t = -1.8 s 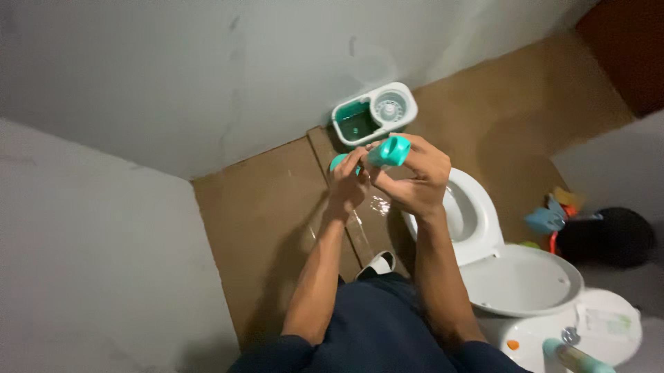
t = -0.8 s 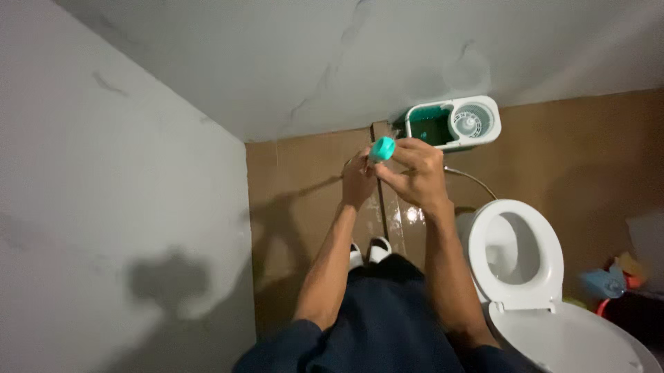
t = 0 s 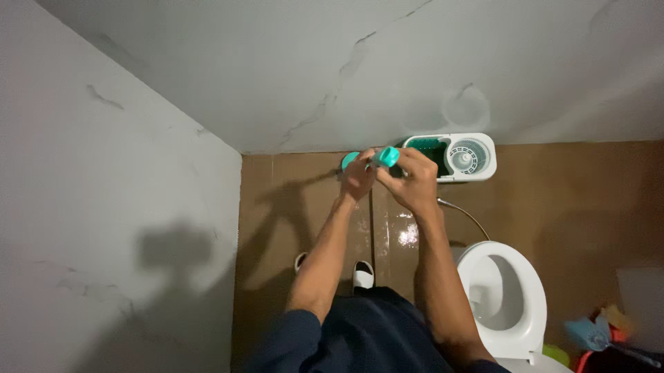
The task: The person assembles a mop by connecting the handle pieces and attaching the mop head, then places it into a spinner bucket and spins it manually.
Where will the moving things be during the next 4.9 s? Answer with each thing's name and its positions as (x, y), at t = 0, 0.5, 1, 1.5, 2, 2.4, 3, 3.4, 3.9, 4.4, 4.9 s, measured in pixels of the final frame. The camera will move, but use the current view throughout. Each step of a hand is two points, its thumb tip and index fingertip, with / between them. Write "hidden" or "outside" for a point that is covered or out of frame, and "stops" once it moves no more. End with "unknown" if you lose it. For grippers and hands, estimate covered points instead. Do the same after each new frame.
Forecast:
teal spin mop with metal pole: (371, 163) (360, 162) (308, 173) (250, 189) (285, 178) (337, 176) (369, 184) (357, 193) (342, 187) (289, 187) (241, 206)
left hand: (377, 161)/(378, 157) (368, 159)/(364, 160) (325, 170)/(320, 165) (261, 185)/(259, 177) (294, 179)/(290, 169) (346, 181)/(341, 166) (379, 189)/(380, 176) (346, 184)/(332, 152) (343, 183)/(337, 154) (278, 188)/(266, 175) (235, 207)/(228, 196)
right hand: (378, 166)/(385, 153) (356, 163)/(367, 156) (304, 174)/(307, 164) (248, 197)/(251, 181) (296, 184)/(294, 172) (348, 177)/(352, 163) (376, 184)/(380, 169) (356, 185)/(361, 168) (343, 192)/(352, 178) (298, 194)/(301, 175) (244, 208)/(251, 207)

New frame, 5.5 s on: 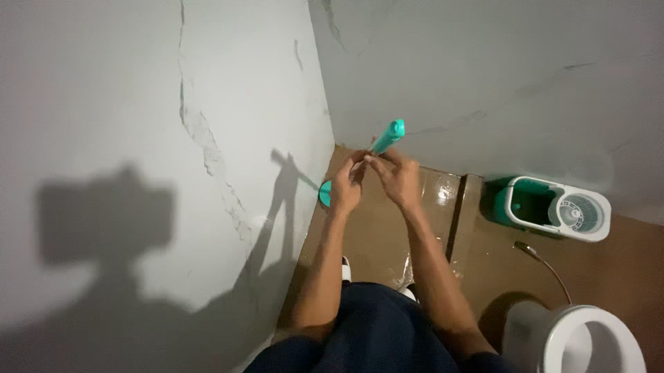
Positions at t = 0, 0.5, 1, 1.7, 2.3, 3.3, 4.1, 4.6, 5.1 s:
teal spin mop with metal pole: (361, 163) (372, 167) (438, 179) (456, 191) (397, 185) (390, 175) (465, 193) (430, 190) (365, 172)
left hand: (363, 166)/(365, 151) (377, 171)/(373, 160) (435, 189)/(437, 170) (449, 195)/(454, 190) (398, 182)/(396, 175) (388, 179)/(386, 167) (462, 200)/(466, 196) (434, 193)/(438, 184) (366, 173)/(364, 164)
right hand: (368, 160)/(374, 145) (383, 166)/(383, 154) (458, 180)/(470, 165) (461, 188)/(478, 172) (396, 179)/(407, 164) (405, 175)/(407, 166) (481, 193)/(499, 179) (425, 180)/(439, 163) (363, 164)/(374, 147)

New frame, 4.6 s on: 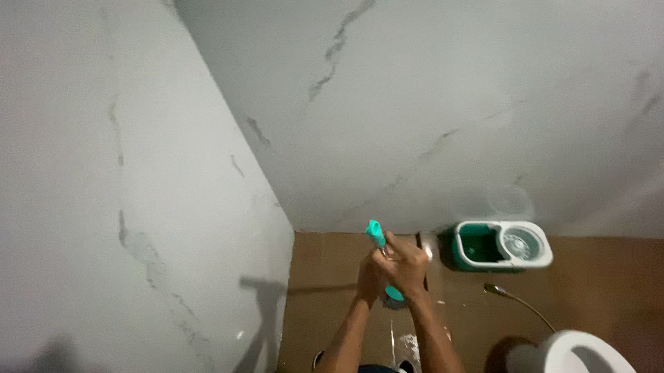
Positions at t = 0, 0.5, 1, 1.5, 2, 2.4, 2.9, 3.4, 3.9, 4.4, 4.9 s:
teal spin mop with metal pole: (384, 255) (318, 252) (278, 260) (315, 243) (392, 242) (402, 246) (366, 247) (311, 259) (313, 252) (355, 239) (416, 221)
left hand: (389, 255)/(390, 245) (321, 249)/(318, 239) (287, 253)/(279, 253) (320, 246)/(318, 241) (395, 245)/(396, 239) (409, 250)/(405, 250) (379, 245)/(372, 246) (321, 256)/(317, 253) (321, 250)/(319, 247) (358, 240)/(358, 235) (417, 225)/(417, 219)
right hand: (376, 248)/(383, 228) (311, 249)/(318, 230) (278, 262)/(279, 245) (325, 240)/(323, 236) (402, 237)/(406, 224) (401, 237)/(410, 219) (360, 243)/(367, 222) (306, 253)/(309, 237) (316, 259)/(312, 244) (367, 239)/(370, 232) (428, 222)/(434, 213)

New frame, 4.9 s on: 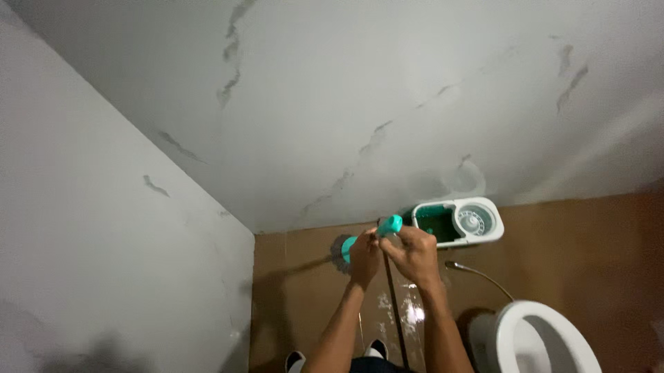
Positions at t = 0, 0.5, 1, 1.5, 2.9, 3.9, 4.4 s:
teal spin mop with metal pole: (373, 236) (378, 242) (328, 267) (270, 288) (399, 263) (297, 295) (268, 308)
left hand: (377, 237)/(377, 230) (387, 239)/(385, 235) (342, 260)/(341, 259) (279, 280)/(283, 273) (404, 263)/(403, 252) (309, 287)/(307, 279) (282, 299)/(281, 291)
right hand: (383, 240)/(388, 229) (384, 241)/(387, 229) (327, 270)/(329, 258) (273, 298)/(272, 285) (409, 271)/(415, 259) (288, 308)/(295, 297) (266, 320)/(267, 305)

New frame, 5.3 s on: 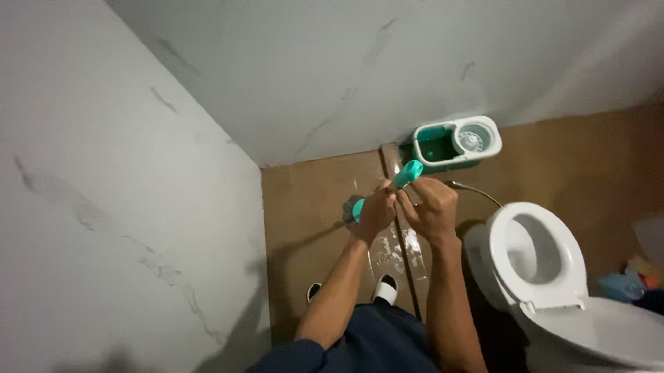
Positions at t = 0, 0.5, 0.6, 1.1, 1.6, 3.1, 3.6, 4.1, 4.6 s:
teal spin mop with metal pole: (388, 190) (394, 195) (390, 193) (296, 209) (276, 219) (331, 198) (270, 213) (265, 207) (318, 188)
left hand: (388, 200)/(391, 186) (402, 202)/(402, 200) (395, 197)/(393, 195) (308, 211)/(304, 203) (282, 219)/(282, 206) (343, 203)/(340, 195) (285, 217)/(280, 208) (279, 206)/(276, 195) (318, 191)/(326, 178)
right hand: (399, 191)/(406, 178) (392, 193)/(404, 180) (383, 190)/(393, 180) (286, 209)/(295, 202) (280, 220)/(281, 208) (325, 196)/(332, 189) (257, 216)/(261, 201) (263, 209)/(261, 197) (327, 189)/(324, 167)

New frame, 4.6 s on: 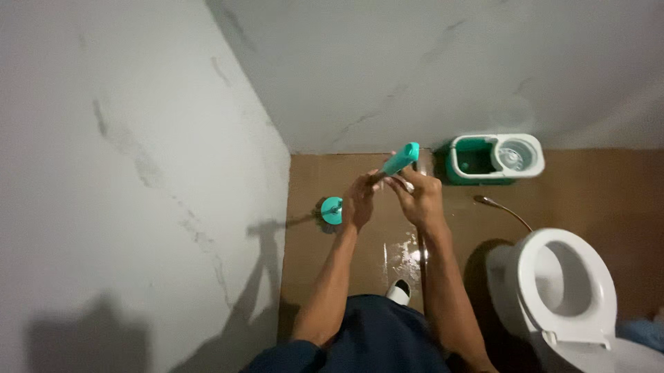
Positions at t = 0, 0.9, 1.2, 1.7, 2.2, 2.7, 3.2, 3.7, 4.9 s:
teal spin mop with metal pole: (372, 180) (405, 185) (382, 182) (313, 184) (330, 178) (399, 181) (451, 188) (438, 174) (485, 192)
left hand: (370, 183)/(376, 172) (411, 189)/(407, 181) (387, 185)/(383, 177) (320, 183)/(316, 173) (335, 178)/(335, 168) (390, 191)/(401, 174) (447, 196)/(451, 183) (441, 182)/(438, 171) (488, 197)/(504, 189)
right hand: (387, 181)/(388, 159) (406, 179)/(412, 159) (377, 175)/(382, 156) (312, 183)/(310, 171) (342, 179)/(340, 166) (420, 183)/(421, 171) (470, 188)/(476, 175) (455, 172)/(469, 156) (491, 194)/(528, 198)

